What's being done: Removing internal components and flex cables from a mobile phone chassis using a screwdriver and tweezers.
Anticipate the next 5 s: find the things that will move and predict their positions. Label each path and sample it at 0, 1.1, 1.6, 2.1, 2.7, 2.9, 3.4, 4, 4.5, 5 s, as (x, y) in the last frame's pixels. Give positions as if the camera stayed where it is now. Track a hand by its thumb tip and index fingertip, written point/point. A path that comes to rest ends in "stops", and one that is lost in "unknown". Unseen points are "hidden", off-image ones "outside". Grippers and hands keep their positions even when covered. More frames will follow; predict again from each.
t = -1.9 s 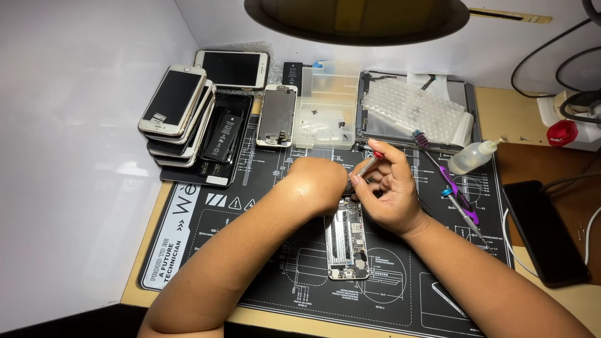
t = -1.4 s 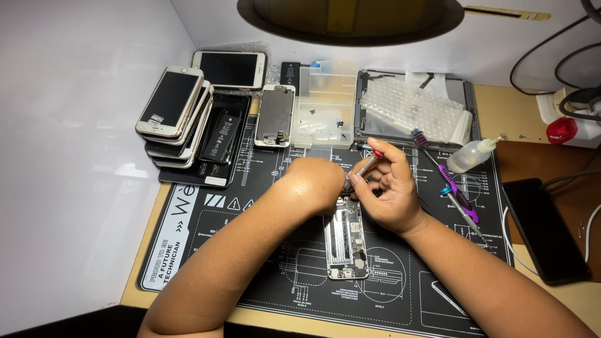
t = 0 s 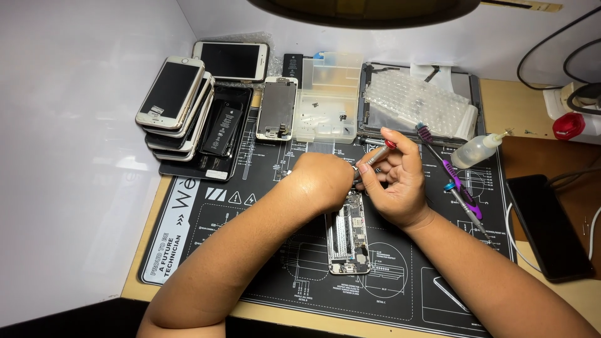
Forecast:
silver screwdriver with red cap: (373, 161) (375, 161) (369, 162) (372, 160) (383, 157) (385, 157) (384, 156) (404, 171) (420, 176) (420, 176)
left hand: (333, 189)/(334, 186) (334, 193)/(335, 189) (324, 195)/(329, 185) (332, 196)/(334, 187) (340, 196)/(339, 187) (340, 198)/(338, 188) (334, 194)/(334, 186) (334, 211)/(330, 192) (341, 235)/(328, 173) (344, 232)/(329, 182)
right hand: (364, 167)/(387, 128) (366, 166)/(390, 128) (362, 168)/(376, 130) (365, 165)/(380, 128) (377, 156)/(401, 123) (379, 154)/(404, 122) (381, 153)/(407, 120) (413, 185)/(414, 172) (435, 185)/(433, 190) (371, 213)/(375, 215)

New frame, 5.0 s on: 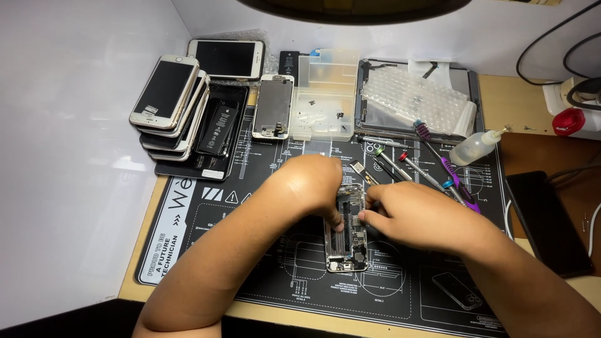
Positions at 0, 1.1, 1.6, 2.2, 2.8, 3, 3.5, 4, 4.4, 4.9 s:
open silver phone chassis: (345, 228) (360, 116) (365, 114) (367, 140) (366, 180) (363, 183) (364, 190) (362, 192) (361, 193) (359, 196)
narrow phone logic board: (357, 219) (376, 107) (380, 101) (375, 129) (370, 166) (369, 169) (369, 174) (367, 176) (361, 173) (359, 171)
left hand: (342, 230)/(326, 181) (369, 104)/(365, 95) (370, 108)/(364, 82) (363, 130)/(361, 99) (352, 171)/(349, 160) (351, 175)/(348, 163) (357, 182)/(350, 167) (358, 184)/(348, 167) (353, 181)/(346, 165) (348, 181)/(345, 168)
right hand: (369, 212)/(372, 213) (382, 144)/(390, 132) (394, 132)/(385, 123) (393, 140)/(368, 133) (388, 162)/(363, 166) (385, 167)/(361, 172) (386, 171)/(367, 184) (376, 164)/(363, 181) (372, 166)/(362, 184) (365, 190)/(355, 188)

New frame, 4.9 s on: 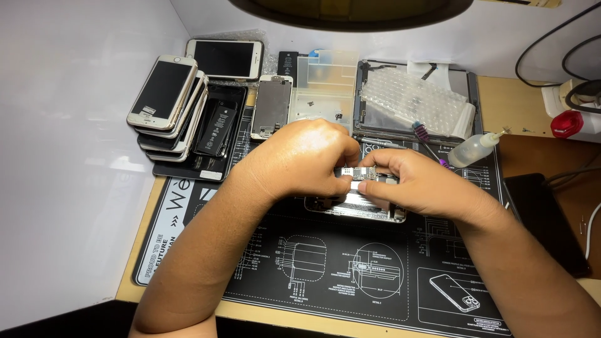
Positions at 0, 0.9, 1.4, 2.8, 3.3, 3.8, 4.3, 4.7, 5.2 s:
open silver phone chassis: (357, 199) (353, 208) (355, 223) (352, 229) stops
narrow phone logic board: (358, 173) (349, 180) (347, 121) (373, 133) (362, 125) (366, 120) (365, 128) (401, 102) (400, 104)
left hand: (346, 183)/(343, 170) (337, 181)/(334, 184) (338, 124)/(340, 123) (375, 126)/(360, 142) (350, 114)/(341, 132) (373, 128)/(370, 107) (365, 132)/(366, 112) (351, 96)/(335, 75) (335, 182)/(327, 169)
right hand: (363, 192)/(354, 190) (354, 206)/(357, 206) (362, 220)/(357, 214) (356, 218)/(357, 198) (362, 169)/(368, 150) (396, 132)/(388, 119) (381, 134)/(382, 122) (414, 120)/(415, 99) (408, 122)/(411, 114)

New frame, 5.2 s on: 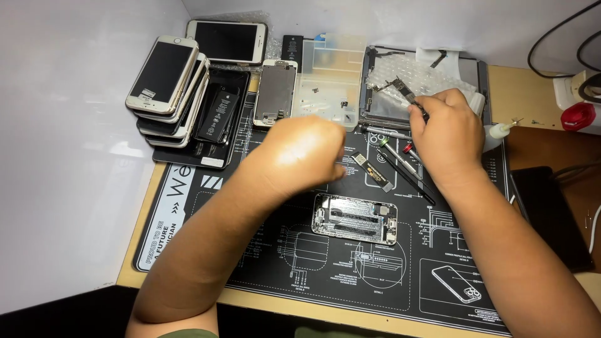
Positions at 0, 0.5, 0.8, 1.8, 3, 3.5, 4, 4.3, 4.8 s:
open silver phone chassis: (354, 219) (352, 220) (353, 221) (349, 219) (336, 205) stops
silver screwdriver with red cap: (419, 160) (419, 160) (413, 158) (399, 133) (344, 177) stops
left hand: (339, 172)/(330, 159) (326, 193)/(326, 180) (325, 195)/(330, 188) (322, 196)/(327, 188) (309, 184)/(312, 171) stops
right hand: (414, 112)/(418, 104) (376, 197)/(369, 194) (436, 171)/(431, 178) (400, 138)/(410, 143) (347, 178)/(349, 156) (343, 177)/(342, 158) (340, 181)/(340, 162) (340, 177)/(336, 153) (341, 177)/(338, 152)

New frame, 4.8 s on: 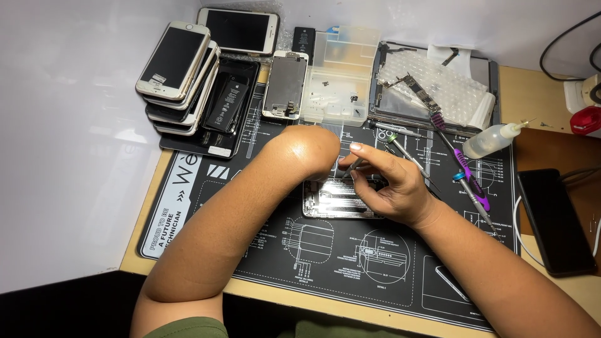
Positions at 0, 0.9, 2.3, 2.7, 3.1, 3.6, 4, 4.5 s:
silver screwdriver with red cap: (353, 166) (354, 167) (368, 158) (377, 137) stops
left hand: (317, 177)/(318, 164) (318, 182)/(319, 168) (326, 186)/(329, 175) (316, 169)/(320, 165) (321, 159)/(323, 158) (327, 147)/(328, 152) (329, 148)/(329, 156) (329, 148)/(328, 157)
right hand: (350, 171)/(349, 145) (350, 176)/(353, 145) (362, 168)/(386, 127) (371, 146)/(396, 111) (367, 148)/(389, 112) (367, 149)/(385, 112) (366, 148)/(385, 109) (368, 148)/(390, 110)

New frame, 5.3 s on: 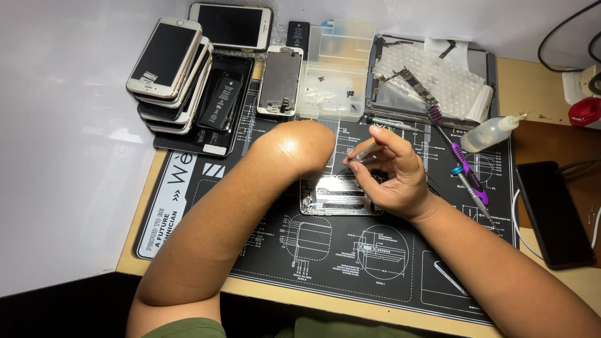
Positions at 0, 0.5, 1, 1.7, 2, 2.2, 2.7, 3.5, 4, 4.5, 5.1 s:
open silver phone chassis: (341, 195) (341, 196) (349, 184) (360, 158) (364, 143) (355, 133) (351, 113) (362, 152) (361, 151) (359, 153) (372, 159)
silver screwdriver with red cap: (361, 156) (370, 150) (408, 131) (433, 127) (444, 126) (455, 122) (468, 111) (443, 131) (441, 130) (437, 131) (446, 126)
left hand: (308, 179)/(312, 168) (309, 176)/(312, 165) (331, 160)/(321, 161) (360, 129)/(362, 129) (364, 109)/(364, 108) (364, 98)/(359, 107) (370, 92)/(368, 83) (365, 126)/(389, 124) (371, 119)/(385, 123) (372, 121)/(389, 122) (382, 126)/(393, 126)
right hand: (353, 167)/(374, 127) (363, 158)/(391, 119) (397, 134)/(457, 107) (427, 127)/(493, 105) (439, 127)/(511, 109) (447, 123)/(526, 111) (459, 107)/(535, 102) (432, 131)/(507, 130) (429, 131)/(502, 127) (425, 135)/(493, 132) (435, 127)/(502, 118)

